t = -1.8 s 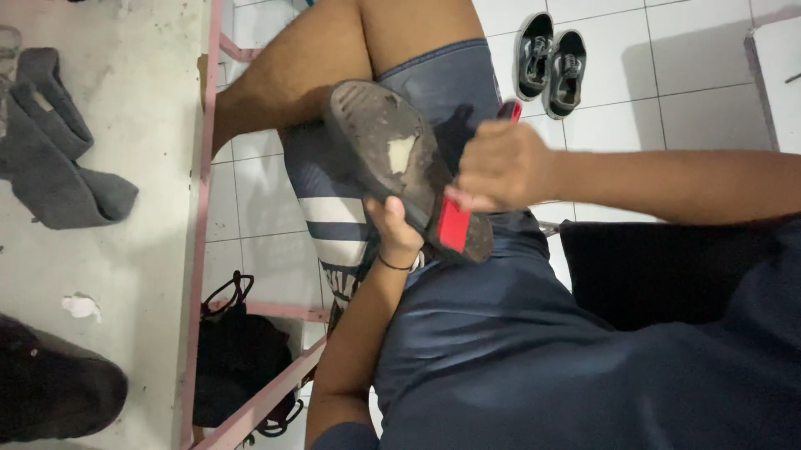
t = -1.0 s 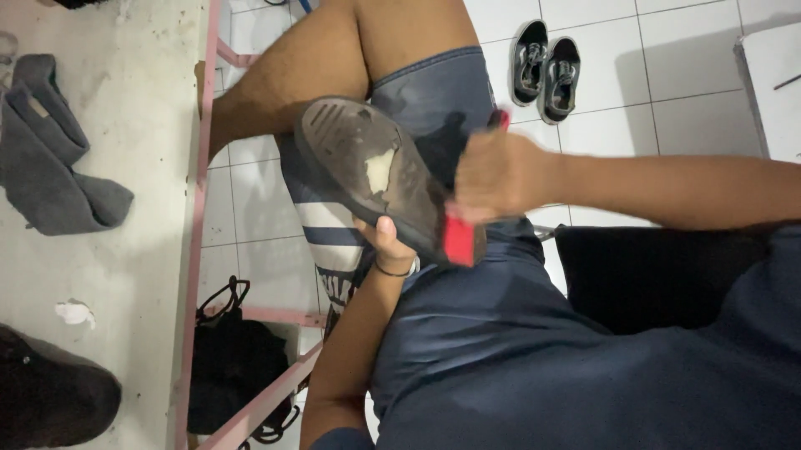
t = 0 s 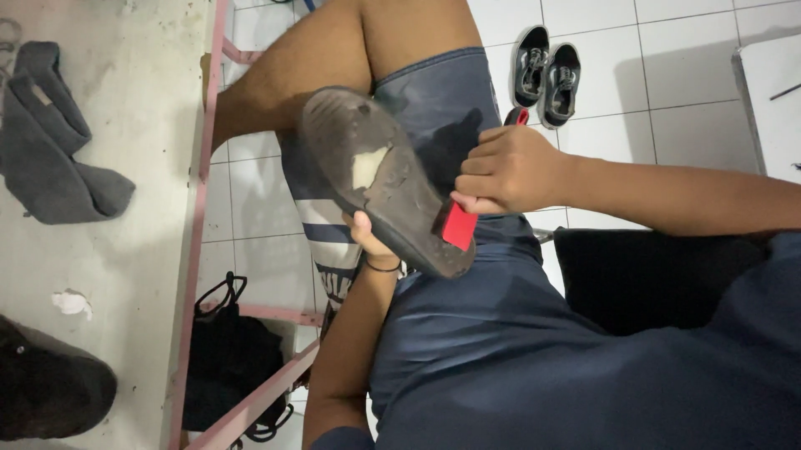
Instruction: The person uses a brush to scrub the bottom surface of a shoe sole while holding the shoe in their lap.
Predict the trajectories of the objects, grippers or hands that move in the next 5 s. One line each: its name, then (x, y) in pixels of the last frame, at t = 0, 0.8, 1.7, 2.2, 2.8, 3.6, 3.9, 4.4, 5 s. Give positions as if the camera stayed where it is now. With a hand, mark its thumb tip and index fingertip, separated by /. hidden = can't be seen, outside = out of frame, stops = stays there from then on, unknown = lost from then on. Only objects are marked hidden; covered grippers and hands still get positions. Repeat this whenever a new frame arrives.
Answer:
red scrub brush: (474, 198) (473, 174) (465, 212) (453, 172) (451, 180) (456, 184) (456, 179) (456, 195) (458, 174)
left hand: (345, 216)/(347, 170) (353, 188)/(389, 151) unknown
right hand: (450, 194)/(480, 191) (453, 168)/(479, 167) (466, 217)/(454, 206) (457, 191)/(451, 180) (454, 186)/(454, 178) (457, 188)/(459, 185) (455, 185)/(455, 179) (455, 199)/(454, 194) (455, 179)/(462, 176)

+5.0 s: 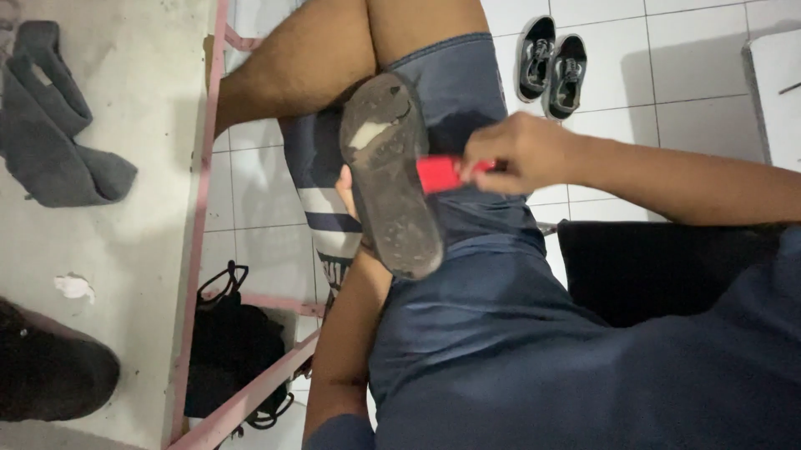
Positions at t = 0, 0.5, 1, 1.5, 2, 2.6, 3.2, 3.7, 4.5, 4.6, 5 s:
dark shoe with worn sole and cream patch: hidden hidden hidden hidden (392, 172) (393, 185) (419, 179) (415, 190) (422, 171) (429, 146) (411, 146)
red scrub brush: (466, 170) (464, 181) (462, 179) (460, 175) (487, 139) (454, 167) (482, 164) (477, 167) (488, 155) (500, 133) (484, 142)
right hand: (462, 175)/(469, 172) (467, 182)/(467, 182) (461, 179)/(463, 178) (462, 184)/(465, 180) (495, 165)/(496, 147) (464, 165)/(445, 153) (486, 167)/(460, 147) (481, 168)/(453, 150) (495, 161)/(471, 143) (505, 147)/(495, 129) (479, 150)/(477, 139)

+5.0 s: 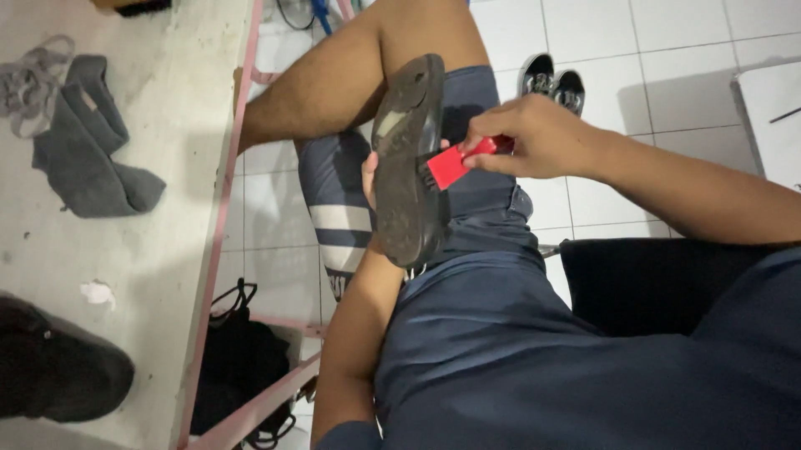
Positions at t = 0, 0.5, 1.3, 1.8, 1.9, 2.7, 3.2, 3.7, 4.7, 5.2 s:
red scrub brush: (471, 154) (465, 135) (474, 137) (477, 125) (479, 154) (482, 170) (482, 148) (478, 134) (478, 139) (478, 154)
left hand: (377, 154)/(418, 127) (365, 147)/(403, 108) (369, 139)/(407, 103) (371, 137)/(406, 104) (370, 136)/(405, 103) (375, 141)/(409, 110) (373, 141)/(408, 111) (371, 143)/(405, 114) (376, 138)/(409, 112) (376, 136)/(409, 111)
right hand: (467, 161)/(465, 151) (468, 148)/(470, 144) (484, 149)/(473, 137) (484, 138)/(485, 128) (483, 153)/(484, 144) (485, 160)/(491, 152) (485, 151)/(487, 144) (482, 143)/(480, 140) (477, 135)/(480, 129) (479, 144)/(477, 143)

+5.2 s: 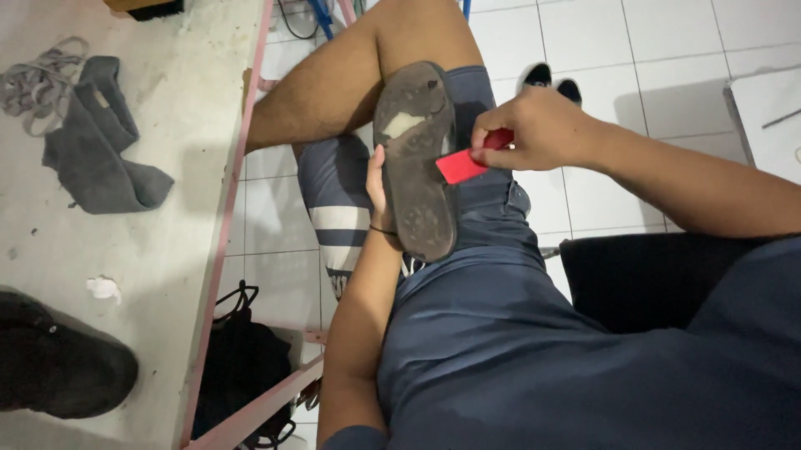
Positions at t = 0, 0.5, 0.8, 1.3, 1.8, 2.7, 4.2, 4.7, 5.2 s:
red scrub brush: (479, 155) (482, 145) (483, 151) (479, 141) (482, 136) (479, 165) (485, 170) (484, 156) (486, 139)
left hand: (380, 138)/(412, 115) (382, 141)/(413, 119) (381, 139)/(411, 119) (381, 139)/(412, 120) (384, 137)/(415, 119) (383, 139)/(414, 122) (388, 138)/(421, 125) (398, 138)/(428, 127) (392, 139)/(420, 129)
right hand: (480, 145)/(478, 145) (484, 142)/(484, 138) (484, 143)/(483, 141) (478, 145)/(485, 143) (484, 147)/(481, 142) (483, 164)/(476, 160) (479, 163)/(479, 159) (481, 157)/(484, 150) (484, 146)/(486, 139)

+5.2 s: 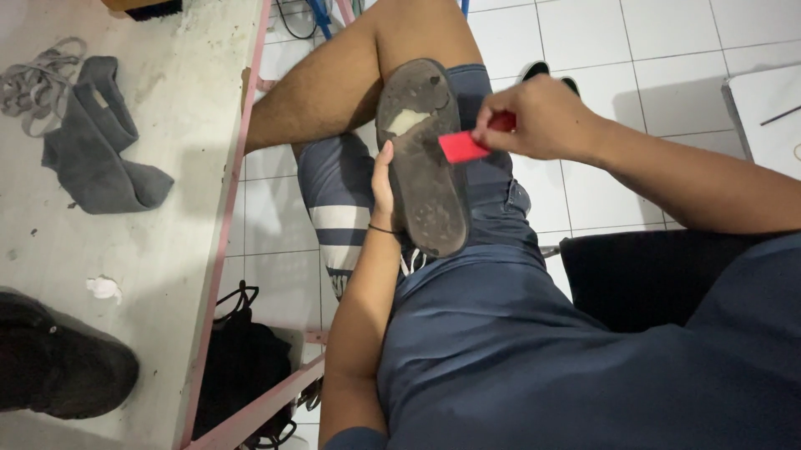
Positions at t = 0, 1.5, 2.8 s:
dark shoe with worn sole and cream patch: (422, 157) (424, 157) (445, 172)
red scrub brush: (483, 138) (483, 145) (468, 159)
left hand: (388, 138)/(417, 128) (391, 144)/(419, 128) (410, 145)/(427, 129)
right hand: (481, 144)/(483, 138) (478, 138)/(483, 137) (461, 172)/(476, 165)

